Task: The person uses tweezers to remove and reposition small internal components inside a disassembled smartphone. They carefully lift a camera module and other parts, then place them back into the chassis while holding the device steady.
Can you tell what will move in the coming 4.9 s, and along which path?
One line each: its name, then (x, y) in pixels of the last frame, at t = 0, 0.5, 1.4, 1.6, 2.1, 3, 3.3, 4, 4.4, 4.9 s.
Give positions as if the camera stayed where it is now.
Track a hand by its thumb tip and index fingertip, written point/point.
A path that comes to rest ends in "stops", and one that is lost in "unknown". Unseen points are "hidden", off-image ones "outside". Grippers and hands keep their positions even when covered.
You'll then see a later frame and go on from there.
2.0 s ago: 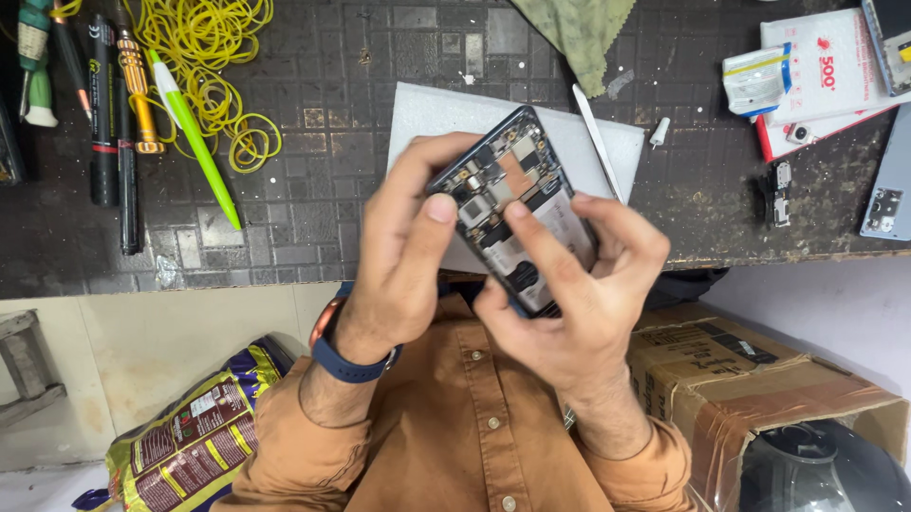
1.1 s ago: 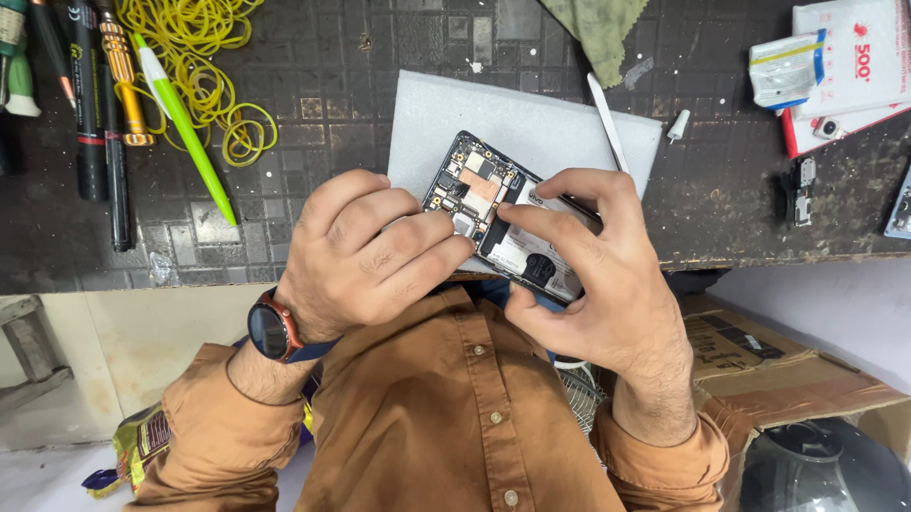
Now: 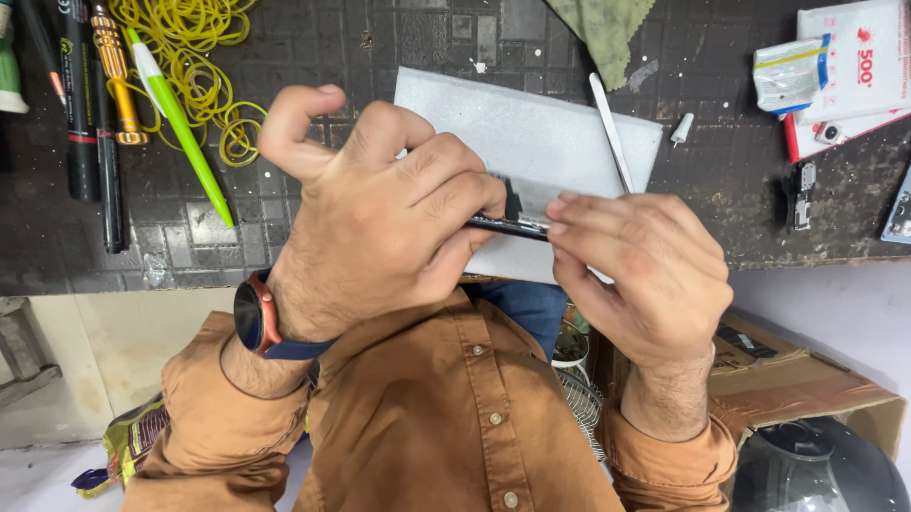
opened smartphone with exposed circuit board: (520, 228) (513, 177) (509, 198) (508, 197) (506, 198) (517, 178) (519, 171) (529, 197) stops
left hand: (467, 214)/(476, 206) (487, 186)/(479, 164) (460, 228)/(465, 208) (467, 220)/(471, 211) (451, 194)/(473, 192) (485, 184)/(481, 165) (483, 183)/(492, 145) (498, 199)/(501, 163) stops
right hand: (550, 228)/(557, 224) (557, 188)/(557, 179) (506, 242)/(513, 242) (507, 240)/(514, 241) (511, 238)/(521, 234) (562, 182)/(564, 179) (567, 184)/(558, 177) (570, 193)/(566, 191) stops

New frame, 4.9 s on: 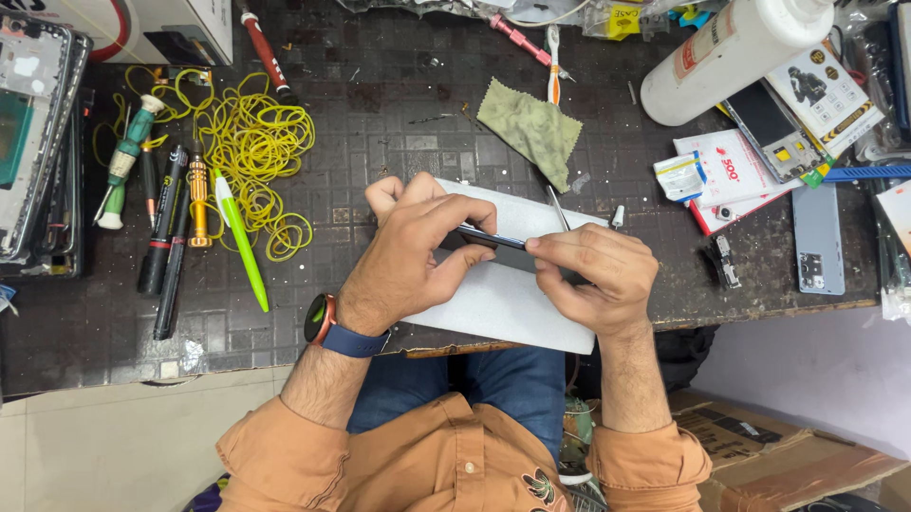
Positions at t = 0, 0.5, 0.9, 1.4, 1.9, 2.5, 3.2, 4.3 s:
left hand: (489, 257)/(489, 228) (490, 259)/(491, 229) (491, 258)/(492, 229) (491, 258)/(492, 229) (491, 259)/(492, 228) (490, 259)/(491, 229) (490, 258)/(488, 229) (467, 271)/(467, 261)
right hand: (541, 252)/(536, 243) (543, 253)/(537, 245) (543, 251)/(537, 243) (543, 250)/(537, 244) (542, 250)/(538, 244) (543, 250)/(537, 244) (541, 252)/(537, 244) (525, 288)/(530, 286)

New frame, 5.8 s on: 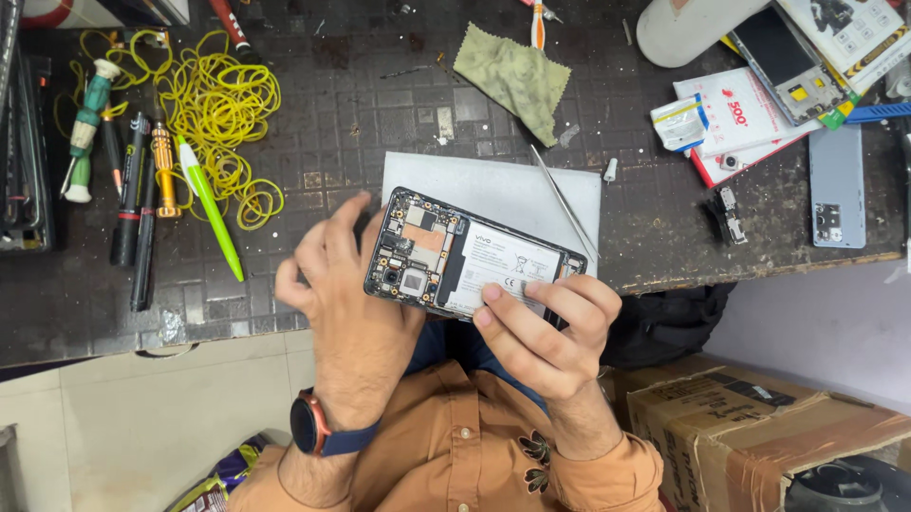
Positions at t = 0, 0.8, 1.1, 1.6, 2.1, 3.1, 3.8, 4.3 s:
opened smartphone with exposed circuit board: (473, 262) (486, 320) (491, 331) (501, 350) (502, 352) (498, 352) (486, 370) (485, 337)
left hand: (414, 287)/(387, 216) (461, 389)/(457, 285) (459, 397)/(460, 287) (459, 411)/(463, 290) (473, 413)/(482, 283) (481, 423)/(492, 277) (479, 449)/(425, 288) (450, 413)/(429, 228)
right hand: (481, 310)/(478, 319) (499, 377)/(502, 385) (495, 387)/(503, 396) (496, 403)/(510, 407) (511, 414)/(525, 418) (507, 414)/(519, 419) (496, 426)/(511, 431) (502, 409)/(522, 408)

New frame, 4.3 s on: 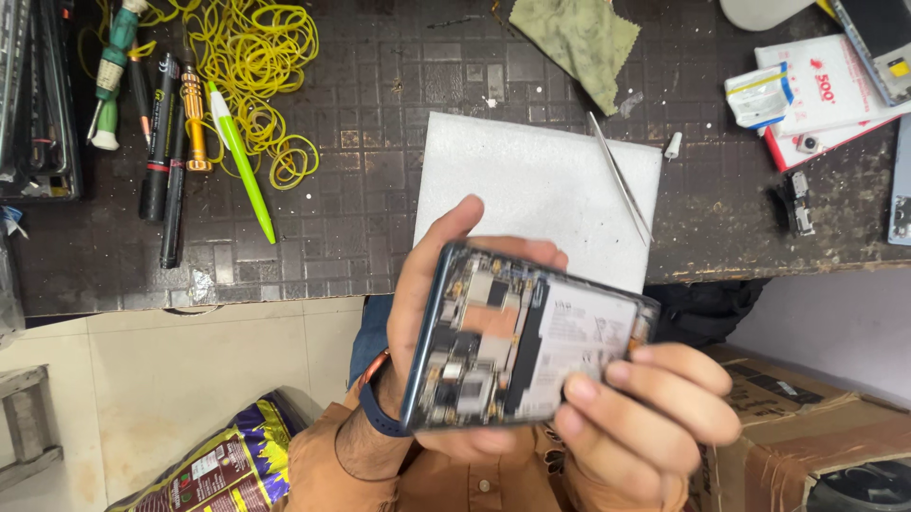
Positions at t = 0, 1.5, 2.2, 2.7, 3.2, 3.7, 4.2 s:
opened smartphone with exposed circuit board: (527, 341) (455, 228) (472, 235) (469, 243) (469, 240) (470, 245) (469, 247)
metal tweezers: (619, 175) (665, 183) (627, 128) (578, 93) (549, 38) (468, 29) (440, 36)
left hand: (493, 432)/(468, 212) (399, 165)/(492, 153) (425, 178)/(512, 177) (428, 191)/(492, 186) (431, 180)/(514, 176) (434, 183)/(518, 182) (429, 183)/(513, 187)
right hand: (539, 417)/(562, 419) (648, 194)/(654, 179) (546, 156)/(562, 137) (494, 133)/(508, 114) (491, 111)/(489, 103) (452, 86)/(468, 117) (437, 87)/(467, 134)

